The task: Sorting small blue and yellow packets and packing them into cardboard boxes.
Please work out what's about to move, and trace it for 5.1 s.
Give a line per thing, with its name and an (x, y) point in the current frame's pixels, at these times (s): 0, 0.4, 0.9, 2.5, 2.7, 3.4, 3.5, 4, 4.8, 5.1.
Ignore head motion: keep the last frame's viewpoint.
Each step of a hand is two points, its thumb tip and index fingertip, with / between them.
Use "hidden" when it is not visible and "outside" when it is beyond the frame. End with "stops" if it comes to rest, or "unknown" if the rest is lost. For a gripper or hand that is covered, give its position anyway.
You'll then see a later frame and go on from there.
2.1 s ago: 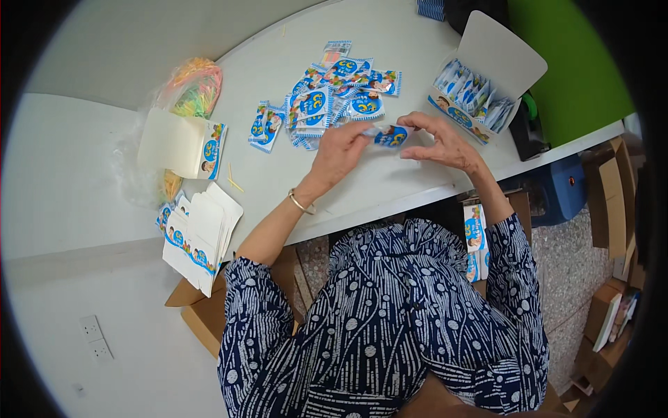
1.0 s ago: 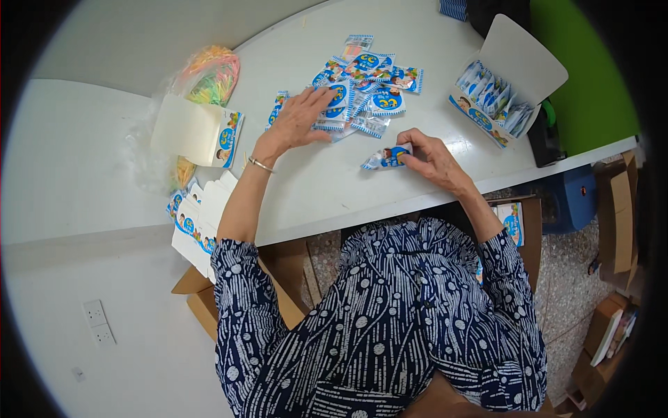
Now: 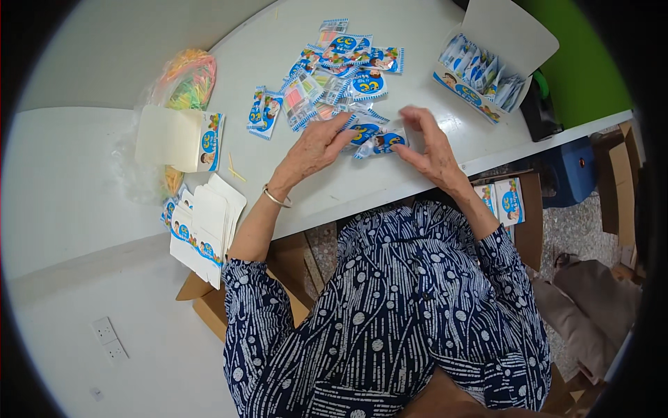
blue and white logo packet: (360, 129) (363, 116) (381, 122) hidden hidden hidden hidden hidden hidden hidden
clear-backed blue packet with pink contents: (295, 99) (295, 99) (295, 99) (295, 99) (295, 99) (295, 99) (295, 93) (272, 92) (341, 101) (369, 126)
left hand: (355, 136)/(345, 130) (340, 135)/(344, 112) (388, 156)/(375, 110) (375, 157)/(357, 123) (367, 157)/(372, 140) (351, 136)/(341, 111) (308, 102)/(296, 93) (279, 96)/(271, 100) (327, 114)/(327, 98) (359, 141)/(363, 128)
right hand: (399, 142)/(404, 122) (412, 147)/(411, 138) (407, 145)/(403, 131) (395, 157)/(390, 132) (398, 157)/(391, 134) (392, 155)/(384, 135) stops

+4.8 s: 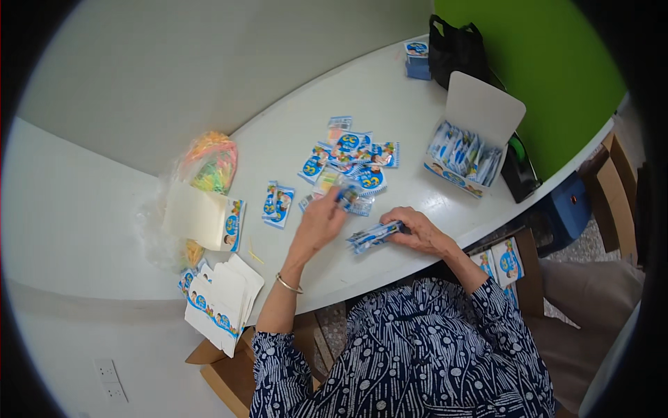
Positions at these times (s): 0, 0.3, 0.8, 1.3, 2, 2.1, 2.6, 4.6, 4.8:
clear-backed blue packet with pink contents: (348, 195) (372, 216) hidden hidden hidden hidden hidden hidden hidden
left hand: (336, 207)/(336, 192) (363, 231)/(367, 218) (382, 251)/(371, 215) (289, 203)/(268, 192) (279, 200)/(272, 201) (273, 203)/(270, 204) (277, 215)/(275, 202) (378, 248)/(378, 215) (378, 253)/(378, 220)

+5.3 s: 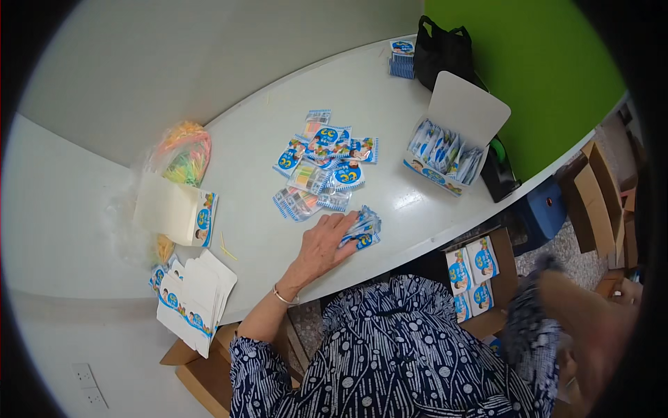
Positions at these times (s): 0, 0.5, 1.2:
left hand: (353, 245)/(355, 214) (357, 250)/(346, 210) (347, 228)/(344, 214)
right hand: (538, 223)/(548, 183) (372, 251)/(369, 201) (366, 253)/(369, 202)

